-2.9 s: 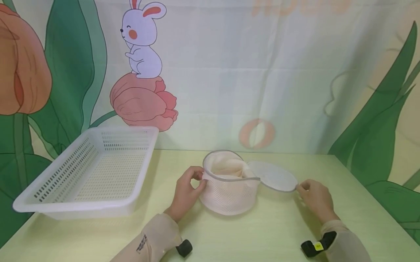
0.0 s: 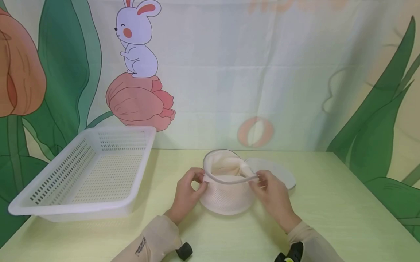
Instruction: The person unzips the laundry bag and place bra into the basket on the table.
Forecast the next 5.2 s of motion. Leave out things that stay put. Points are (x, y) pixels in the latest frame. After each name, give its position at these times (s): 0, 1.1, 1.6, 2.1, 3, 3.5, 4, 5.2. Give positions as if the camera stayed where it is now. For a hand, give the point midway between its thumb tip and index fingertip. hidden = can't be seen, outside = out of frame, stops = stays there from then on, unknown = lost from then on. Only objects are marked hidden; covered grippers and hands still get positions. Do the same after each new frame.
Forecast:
white mesh laundry bag: (228, 188) (229, 188) (227, 190) (224, 191) (221, 190) stops
beige bra: (227, 170) (227, 170) (227, 170) (227, 170) (222, 175) (220, 176) (219, 176) (217, 179)
left hand: (206, 174) (206, 169) (215, 162) (224, 158) (218, 169) (214, 173) (214, 176) (211, 176)
right hand: (249, 174) (251, 177) (249, 180) (244, 183) stops

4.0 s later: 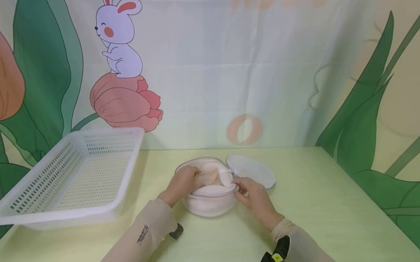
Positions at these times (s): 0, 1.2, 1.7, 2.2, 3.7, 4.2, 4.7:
beige bra: (207, 175) (206, 178) (207, 178) (208, 177) (212, 173) (211, 169) (209, 162)
left hand: (203, 175) (201, 175) (201, 177) (201, 177) (200, 170) (198, 165) (193, 160)
right hand: (232, 183) (232, 183) (233, 182) (235, 182) (242, 178) stops

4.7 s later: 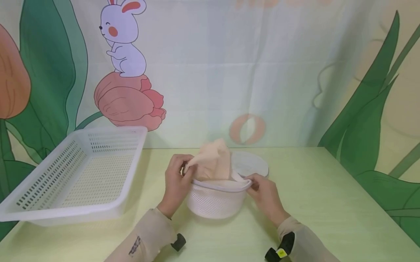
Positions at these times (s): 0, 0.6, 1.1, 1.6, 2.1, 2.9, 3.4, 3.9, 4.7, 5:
beige bra: (212, 162) (207, 157) (204, 154) (200, 151) (193, 148) (164, 149) (139, 152) (108, 154) (102, 177) (104, 181)
left hand: (196, 160) (190, 154) (185, 149) (182, 146) (175, 143) (147, 140) (126, 142) (97, 144) (99, 166) (106, 172)

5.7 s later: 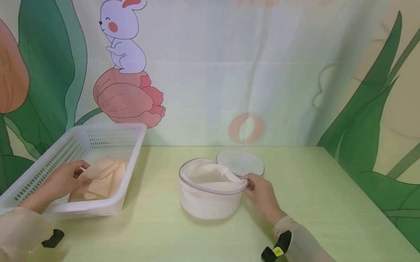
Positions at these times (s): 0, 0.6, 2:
left hand: (102, 173) (99, 172) (104, 165)

